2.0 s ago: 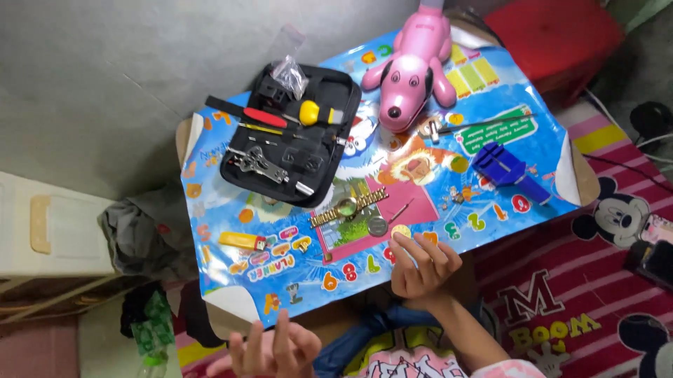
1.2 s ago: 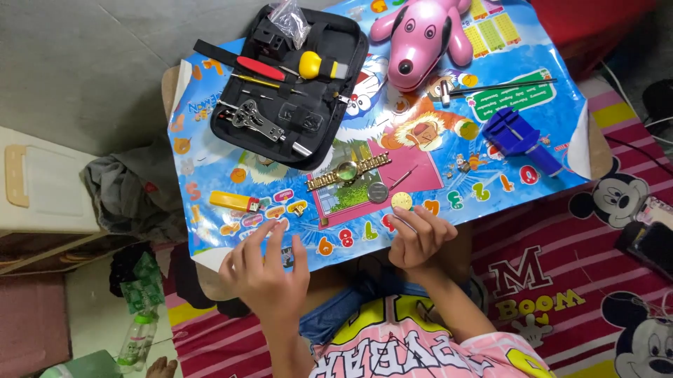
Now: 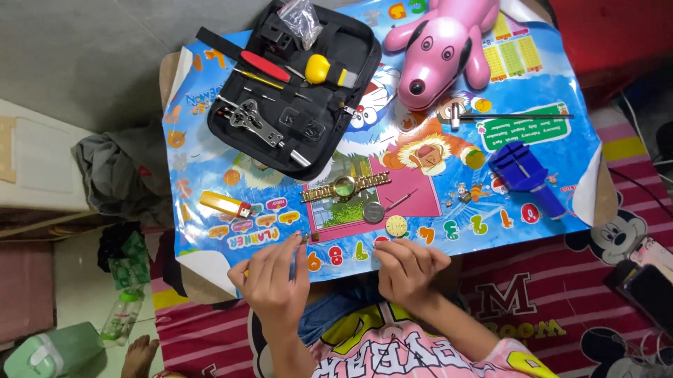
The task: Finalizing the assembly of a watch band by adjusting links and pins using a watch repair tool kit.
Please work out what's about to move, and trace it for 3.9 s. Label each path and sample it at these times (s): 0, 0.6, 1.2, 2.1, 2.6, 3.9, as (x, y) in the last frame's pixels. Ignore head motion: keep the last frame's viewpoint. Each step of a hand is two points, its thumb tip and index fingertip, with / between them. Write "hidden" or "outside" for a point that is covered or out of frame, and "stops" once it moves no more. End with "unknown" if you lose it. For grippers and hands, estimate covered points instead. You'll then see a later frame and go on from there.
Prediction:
small gold band link: (308, 238) (280, 236) (276, 240) (268, 218) (279, 211) (293, 199)
left hand: (305, 244)/(298, 237) (282, 243)/(277, 229) (275, 247)/(268, 233) (263, 219)/(258, 214) (276, 220)/(276, 205) (288, 202)/(284, 199)
right hand: (389, 256)/(376, 252) (321, 249)/(312, 235) (311, 244)/(313, 238) (317, 250)/(313, 245) (332, 255)/(325, 251) (330, 254)/(322, 251)

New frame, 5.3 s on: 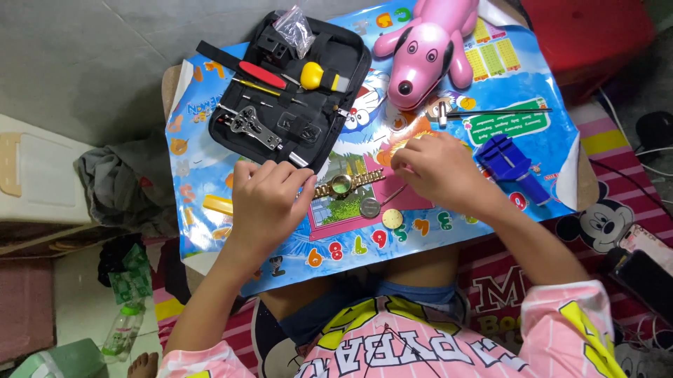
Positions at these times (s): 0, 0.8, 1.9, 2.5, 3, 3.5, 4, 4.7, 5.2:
left hand: (313, 175)/(308, 175) (406, 289)/(396, 279) (405, 298)/(391, 275) (404, 291)/(387, 277) (403, 291)/(388, 278) (403, 289)/(388, 277) (403, 290)/(386, 278) (406, 278)/(407, 302) outside/(405, 328)
right hand: (399, 169)/(396, 167) (394, 163)/(387, 161) (389, 169)/(384, 160) (391, 167)/(383, 158) (392, 166)/(384, 160) (389, 168)/(382, 160) (393, 168)/(384, 149) (463, 326)/(485, 268) (415, 343)/(408, 286)

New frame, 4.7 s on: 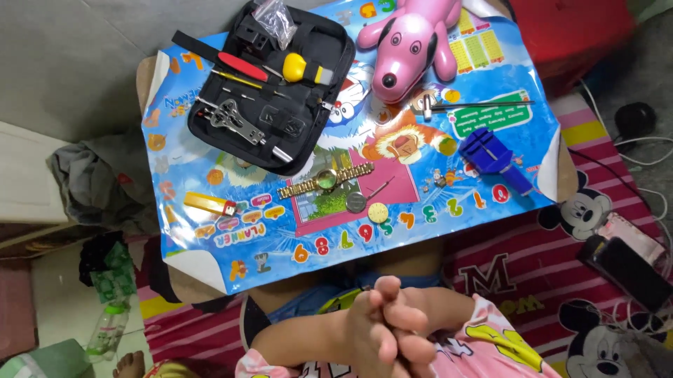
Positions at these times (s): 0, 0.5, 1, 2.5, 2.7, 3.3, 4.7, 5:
left hand: (395, 272)/(396, 296) outside/(393, 326) (297, 219)/(303, 210) (300, 192)/(301, 179) (299, 192)/(301, 181) (307, 190)/(305, 178) (304, 190)/(302, 182) (302, 193)/(301, 186)
right hand: (451, 322)/(473, 265) (404, 340)/(396, 283) (375, 180)/(365, 172) (355, 175)/(353, 165) (353, 176)/(353, 166) (351, 177)/(351, 166) (354, 175)/(356, 166) (361, 174)/(363, 164)

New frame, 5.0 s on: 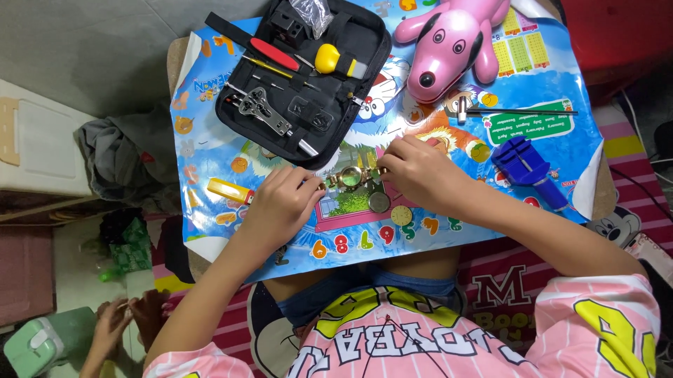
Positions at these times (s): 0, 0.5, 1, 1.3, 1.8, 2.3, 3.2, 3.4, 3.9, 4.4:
gold watch band section: (320, 186) (309, 193) (296, 199) (284, 198) (283, 188) (274, 164) (261, 165) stops
gold watch band section: (382, 171) (403, 166) (413, 166) (423, 161) (411, 150) (400, 139) (407, 137) stops
left hand: (321, 189)/(320, 182) (309, 198)/(309, 188) (292, 203)/(296, 193) (282, 203)/(284, 191) (280, 189)/(283, 180) (273, 165)/(273, 158) (263, 165)/(264, 150) (252, 169)/(256, 154) (259, 182)/(268, 176) (249, 189)/(258, 185)
right hand: (382, 174)/(384, 164) (400, 171)/(400, 162) (415, 172)/(410, 160) (421, 165)/(420, 156) (408, 154)/(408, 147) (404, 143)/(398, 132) (447, 158)/(442, 145) (442, 159)/(438, 147) (437, 158)/(430, 147) (445, 153)/(433, 140)

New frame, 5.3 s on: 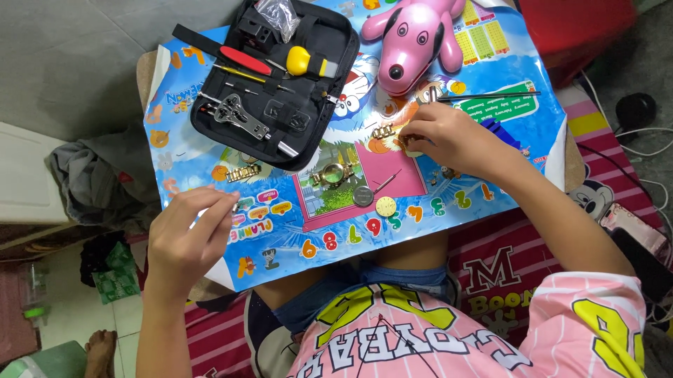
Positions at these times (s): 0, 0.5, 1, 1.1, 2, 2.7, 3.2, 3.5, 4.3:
gold watch band section: (383, 131) (383, 131) (392, 132) (390, 137) (398, 136) (399, 135) (387, 128) stops
left hand: (229, 202)/(236, 197) (247, 232)/(260, 226) (384, 163)/(387, 159) (386, 150)/(389, 144) (396, 150)/(399, 140) (396, 149)/(401, 139) (398, 140)/(399, 130) (376, 116)/(378, 115) (305, 89)/(320, 102)
right hand: (409, 146)/(402, 135) (410, 141)/(408, 129) (408, 147)/(406, 128) (406, 146)/(414, 133) (408, 140)/(416, 135) (407, 138)/(415, 134) (405, 144)/(410, 131) stops

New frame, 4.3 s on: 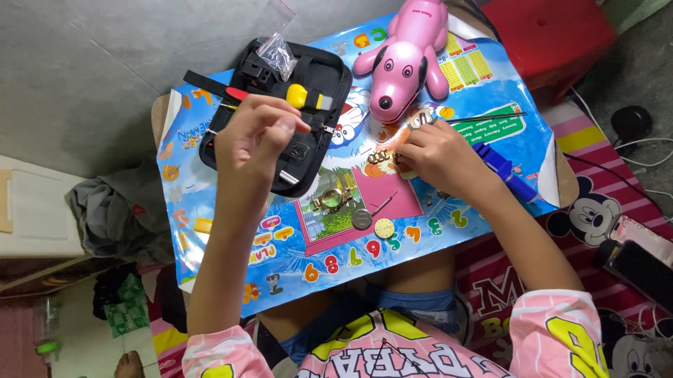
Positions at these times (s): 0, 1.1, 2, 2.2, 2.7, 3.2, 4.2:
left hand: (295, 122)/(310, 132) (377, 165)/(374, 161) (378, 171)/(390, 151) (377, 171)/(390, 153) (387, 167)/(392, 147) (307, 214)/(310, 197) (316, 211)/(309, 203)
right hand: (393, 160)/(399, 154) (391, 154)/(389, 149) (398, 159)/(402, 154) (401, 162)/(405, 158) (405, 152)/(405, 150) (420, 143)/(414, 150) (331, 207)/(326, 191)

